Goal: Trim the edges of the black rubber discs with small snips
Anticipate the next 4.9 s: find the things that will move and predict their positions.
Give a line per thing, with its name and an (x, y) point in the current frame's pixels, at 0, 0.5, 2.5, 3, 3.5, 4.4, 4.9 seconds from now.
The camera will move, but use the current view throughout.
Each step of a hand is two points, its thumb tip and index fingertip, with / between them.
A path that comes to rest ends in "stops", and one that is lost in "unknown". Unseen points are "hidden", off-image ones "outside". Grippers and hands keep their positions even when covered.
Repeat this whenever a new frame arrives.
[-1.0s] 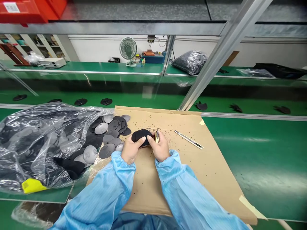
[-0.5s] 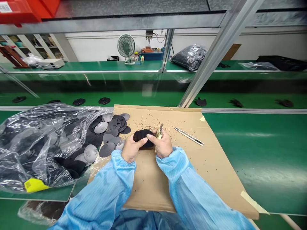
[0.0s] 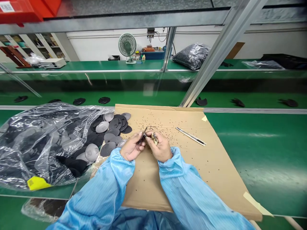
small metal snips: (154, 137) (152, 139) hidden hidden (166, 128) (149, 136) (148, 138)
curved black rubber piece: (142, 136) (141, 135) (131, 100) stops
curved black rubber piece: (201, 102) (201, 102) (221, 102) (306, 93) (161, 139) (131, 134) (132, 135)
left hand: (143, 132)/(144, 133) (143, 133)/(144, 134) (199, 107)/(199, 103) (231, 92)/(237, 92) (143, 119)/(138, 116) (137, 132)/(135, 127) (137, 133)/(135, 128)

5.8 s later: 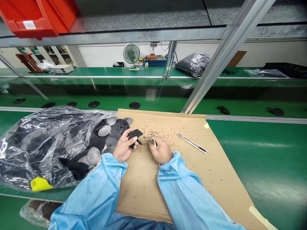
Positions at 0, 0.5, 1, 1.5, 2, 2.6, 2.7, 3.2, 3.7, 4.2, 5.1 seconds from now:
small metal snips: (152, 141) (148, 143) (144, 148) (143, 149) (143, 149) (129, 148) (125, 149) (161, 135) (156, 138) stops
curved black rubber piece: (135, 137) (136, 139) (135, 143) (136, 145) (136, 143) (117, 126) (115, 127) (128, 132) (140, 139) stops
black oval rubber disc: hidden hidden hidden hidden hidden (123, 151) (121, 152) (149, 137) (143, 137) stops
left hand: (137, 138)/(133, 130) (136, 135)/(135, 132) (138, 136)/(139, 135) (139, 138)/(140, 136) (138, 136)/(138, 134) (116, 127)/(113, 128) (116, 127)/(112, 128) (131, 132)/(131, 131) (142, 140)/(141, 133) (142, 141)/(141, 135) (140, 139)/(139, 135)
right hand: (151, 142)/(148, 140) (149, 145)/(144, 142) (146, 150)/(142, 146) (146, 151)/(142, 148) (147, 150)/(142, 148) (128, 152)/(125, 144) (126, 154)/(123, 144) (151, 135)/(153, 133) (146, 137)/(149, 138) (144, 139)/(148, 136) (143, 140)/(147, 136)

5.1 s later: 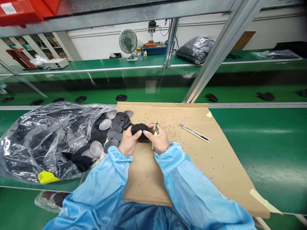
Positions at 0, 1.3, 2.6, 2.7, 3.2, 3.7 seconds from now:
small metal snips: (155, 130) (149, 138) (154, 132) (154, 133) (155, 129) (156, 94)
curved black rubber piece: (141, 132) (140, 135) (136, 133) (136, 133) (135, 131) (144, 99)
black oval rubber disc: (142, 130) (141, 131) (140, 132) (140, 131) (140, 130) (150, 100)
left hand: (141, 131)/(140, 127) (140, 130)/(143, 130) (139, 134)/(133, 127) (140, 135)/(133, 126) (142, 132)/(136, 125) (139, 131)/(138, 125)
right hand: (144, 131)/(148, 128) (145, 137)/(141, 135) (148, 133)/(146, 129) (148, 133)/(146, 129) (146, 128)/(149, 129) (153, 97)/(154, 95)

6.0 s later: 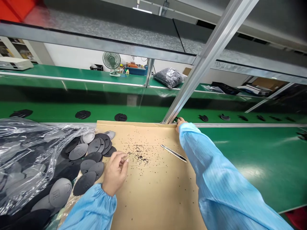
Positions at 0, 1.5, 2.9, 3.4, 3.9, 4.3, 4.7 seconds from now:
small metal snips: hidden (142, 156) hidden hidden (133, 158) (135, 163) (134, 163)
curved black rubber piece: hidden (120, 156) hidden hidden (123, 160) (125, 159) (127, 158)
left hand: (127, 160)/(128, 157) (121, 157)/(120, 153) unknown

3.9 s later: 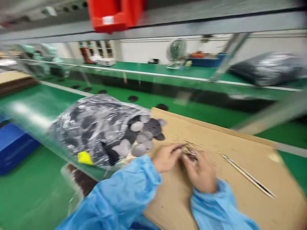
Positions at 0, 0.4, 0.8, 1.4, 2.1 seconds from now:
small metal snips: (190, 152) (188, 158) (186, 158) (185, 159) (207, 159)
left hand: (184, 152)/(188, 146) (181, 151)/(183, 146) (183, 153)/(185, 146) (181, 156)/(186, 148) (182, 148)/(178, 151)
right hand: (187, 157)/(189, 148) (189, 161)/(187, 151) (189, 165)/(186, 153) (192, 167)/(186, 159) (200, 157)/(199, 149)

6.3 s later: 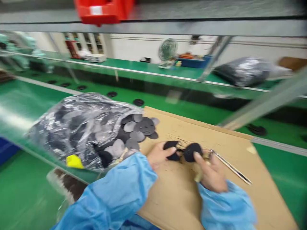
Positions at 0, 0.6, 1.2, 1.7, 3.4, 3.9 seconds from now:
small metal snips: (205, 160) (200, 162) (200, 164) (197, 167) hidden hidden
curved black rubber piece: (172, 150) (179, 156) (179, 154) (182, 156) hidden hidden
black oval rubber disc: (192, 152) (183, 155) (182, 154) (183, 153) hidden hidden
left hand: (182, 148)/(183, 146) (186, 158)/(185, 152) (184, 155)/(181, 150) (182, 153)/(182, 155) unknown
right hand: (192, 150)/(192, 148) (189, 158)/(189, 155) (189, 160)/(188, 153) (189, 162)/(186, 160) unknown

